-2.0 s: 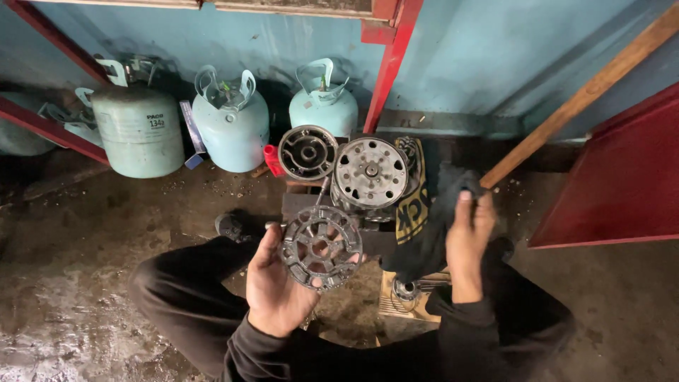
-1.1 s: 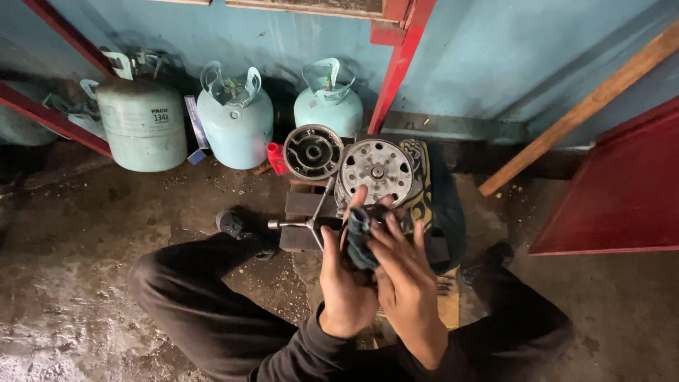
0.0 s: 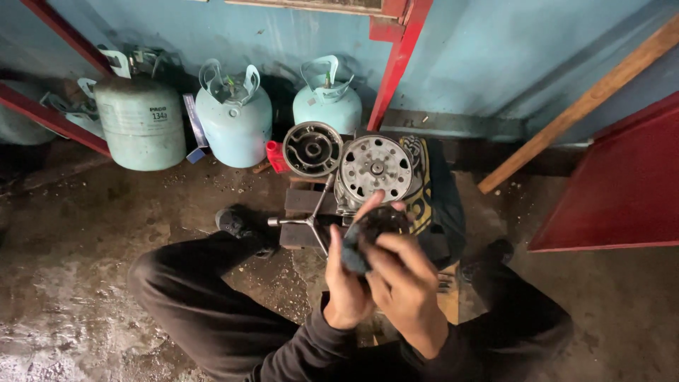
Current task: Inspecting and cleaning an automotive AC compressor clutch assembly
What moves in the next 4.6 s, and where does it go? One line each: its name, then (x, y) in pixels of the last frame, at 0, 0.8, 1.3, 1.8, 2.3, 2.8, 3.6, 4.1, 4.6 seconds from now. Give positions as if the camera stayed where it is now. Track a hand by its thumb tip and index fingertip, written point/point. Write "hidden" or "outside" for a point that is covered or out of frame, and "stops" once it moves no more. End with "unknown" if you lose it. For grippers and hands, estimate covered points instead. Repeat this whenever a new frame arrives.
dark round perforated gasket plate: (378, 233) (382, 241) (372, 240) (369, 257) (368, 251) (368, 246) (364, 229) (366, 227) (361, 233)
dark cloth with yellow print: (358, 253) (392, 262) (381, 265) (387, 232) (391, 233) (395, 234) (378, 278) (378, 275) (395, 261)
left hand: (335, 228)/(381, 195) (345, 226)/(393, 193) (336, 230)/(379, 195) (346, 245)/(377, 224) (340, 246)/(381, 205) (335, 232)/(377, 191) (320, 219)/(363, 181) (323, 220)/(354, 204) (318, 220)/(363, 187)
right hand: (372, 259)/(364, 243) (404, 272)/(405, 255) (380, 275)/(381, 254) (387, 234)/(392, 221) (397, 241)/(397, 222) (401, 253)/(393, 224) (378, 298)/(367, 267) (388, 295)/(369, 270) (412, 264)/(399, 245)

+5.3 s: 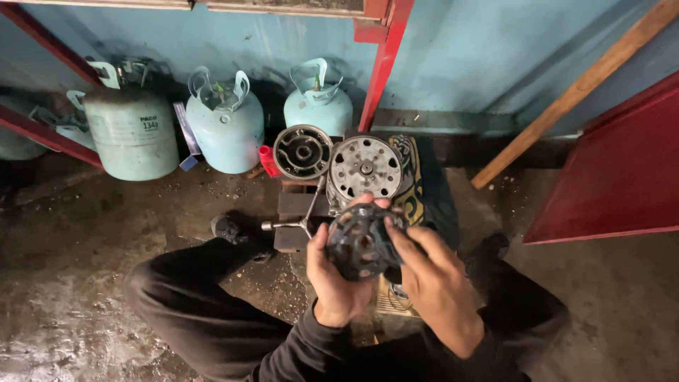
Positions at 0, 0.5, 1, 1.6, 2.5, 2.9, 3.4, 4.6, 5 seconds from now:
dark round perforated gasket plate: (361, 242) (365, 241) (361, 237) (363, 246) (363, 240) (345, 239) (350, 249) (354, 246) (364, 244)
dark cloth with yellow print: (390, 244) (380, 251) (355, 273) (432, 245) (420, 255) (343, 291) (359, 295) (362, 267) (349, 262)
left hand: (323, 226)/(369, 195) (332, 230)/(375, 198) (327, 229)/(370, 191) (322, 234)/(367, 199) (348, 254)/(328, 205) (300, 238)/(356, 195) (307, 242)/(366, 207) (325, 242)/(380, 205) (325, 249)/(377, 212)
right hand: (404, 258)/(386, 223) (397, 273)/(384, 244) (370, 290)/(351, 269) (451, 250)/(447, 238) (417, 275)/(428, 271) (358, 313)/(344, 294) (375, 294)/(364, 291) (381, 296)/(372, 273) (359, 281)/(345, 263)

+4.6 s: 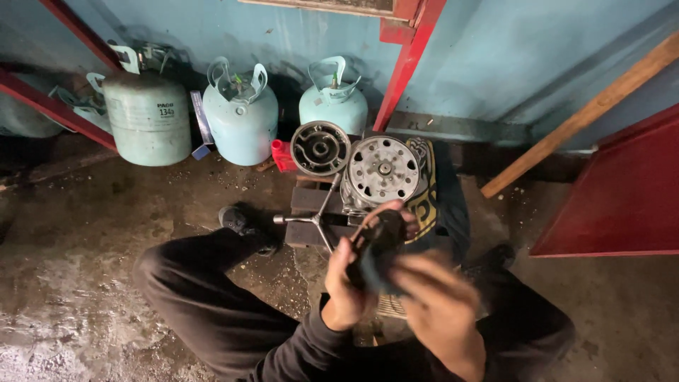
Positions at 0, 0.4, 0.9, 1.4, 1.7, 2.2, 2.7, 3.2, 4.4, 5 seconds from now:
dark round perforated gasket plate: (373, 244) (383, 242) (366, 267) (350, 243) (347, 254) (353, 243) (360, 264) (361, 256) (346, 231) (356, 235)
dark cloth with yellow print: (380, 265) (373, 259) (377, 230) (377, 265) (370, 241) (374, 275) (390, 245) (392, 236) (412, 255) (411, 239)
left hand: (346, 238)/(400, 205) (344, 245)/(397, 211) (337, 243)/(371, 219) (311, 242)/(361, 199) (318, 249)/(369, 208) (315, 239)/(360, 203) (336, 257)/(376, 217) (334, 247)/(377, 212) (303, 220)/(352, 183) (313, 224)/(369, 189)
right hand: (397, 295)/(390, 271) (376, 279)/(363, 260) (377, 246)/(368, 223) (401, 290)/(390, 267) (380, 265)/(369, 240) (391, 291)/(378, 274) (389, 259)/(377, 231) (395, 262)/(387, 230) (418, 261)/(406, 240) (408, 254)/(396, 225)

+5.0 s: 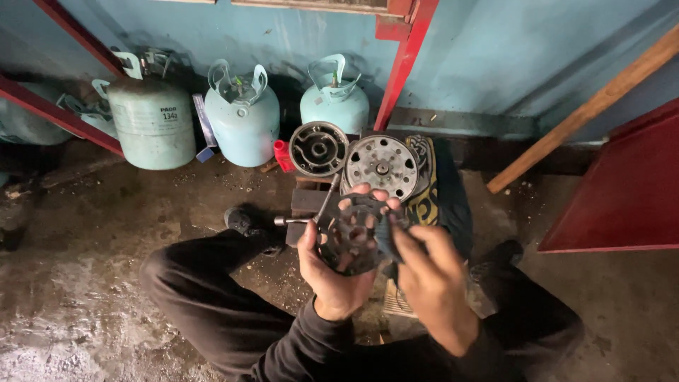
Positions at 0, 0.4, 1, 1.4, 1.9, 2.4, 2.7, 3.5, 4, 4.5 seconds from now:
dark round perforated gasket plate: (353, 235) (330, 222) (319, 212) (311, 213) (356, 217) (383, 220) (381, 226) (384, 227) (386, 215) (385, 201)
dark cloth with yellow print: (395, 238) (438, 227) (429, 214) (420, 200) (441, 196) stops
left hand: (310, 224)/(366, 188) (289, 215)/(334, 170) (320, 225)/(320, 160) (322, 231)/(320, 176) (382, 248)/(346, 166) (406, 279)/(363, 166) (352, 216)/(360, 198) (351, 221)/(352, 219) (353, 215)/(355, 210) (346, 208)/(353, 195)
right hand: (408, 254)/(395, 224) (456, 243)/(462, 234) (426, 209)/(431, 191) (418, 206)/(415, 183) (437, 212)/(442, 194) (405, 237)/(403, 231) (415, 239)/(412, 237) (430, 219)/(454, 205) (418, 236)/(414, 220) (418, 237)/(419, 210)

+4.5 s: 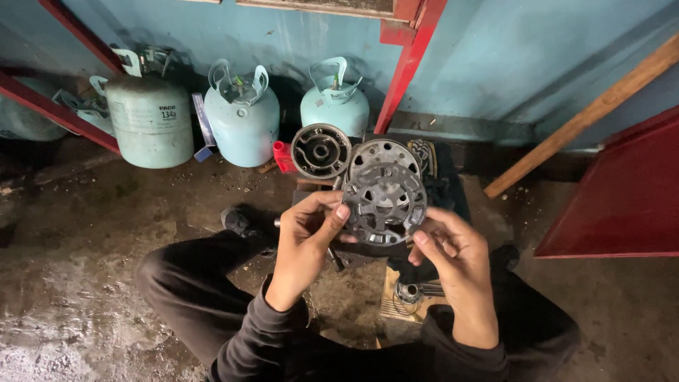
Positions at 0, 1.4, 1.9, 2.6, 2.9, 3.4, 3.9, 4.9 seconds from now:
dark round perforated gasket plate: (384, 204) (390, 194) (389, 197) (387, 201) (387, 186) (389, 185) (391, 184) (390, 179)
left hand: (346, 210)/(352, 197) (345, 199)/(353, 197) (348, 194)/(353, 205) (364, 176)/(370, 175) (357, 166)/(364, 163) (357, 172)/(362, 169) (355, 184)/(357, 181) (357, 177)/(353, 174)
right hand: (417, 240)/(418, 213) (429, 213)/(434, 198) (428, 214)/(432, 201) (430, 212)/(431, 195) (422, 218)/(417, 211) (422, 213)/(419, 212) (431, 197)/(425, 197) (428, 184)/(424, 193)

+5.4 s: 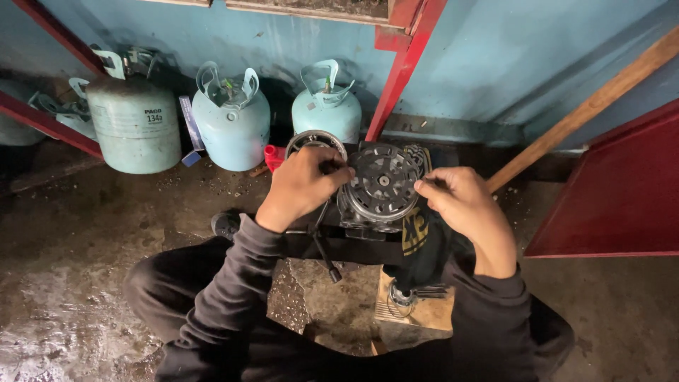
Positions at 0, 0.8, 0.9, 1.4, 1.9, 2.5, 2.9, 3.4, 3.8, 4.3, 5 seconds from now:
dark round perforated gasket plate: (384, 179) (385, 181) (385, 182) (383, 181) (385, 172) (390, 159) (400, 157) (396, 171) (388, 193) (394, 169) (391, 174)
left hand: (351, 177)/(348, 173) (351, 177)/(348, 175) (351, 178)/(347, 176) (351, 179)/(347, 176) (346, 176)/(349, 180) (349, 166)/(354, 170) (368, 187)/(365, 191) (354, 135)/(363, 140) (388, 156)/(398, 147) (364, 144)/(369, 141) (355, 162)/(355, 157)
right hand: (421, 186)/(419, 197) (425, 188)/(425, 194) (423, 188)/(424, 194) (422, 190)/(423, 194) (427, 172)/(422, 178) (406, 186)/(412, 199) (417, 182)/(414, 168) (417, 196)/(414, 164) (416, 213)/(406, 180) (408, 221)/(434, 151) (404, 215)/(428, 149)

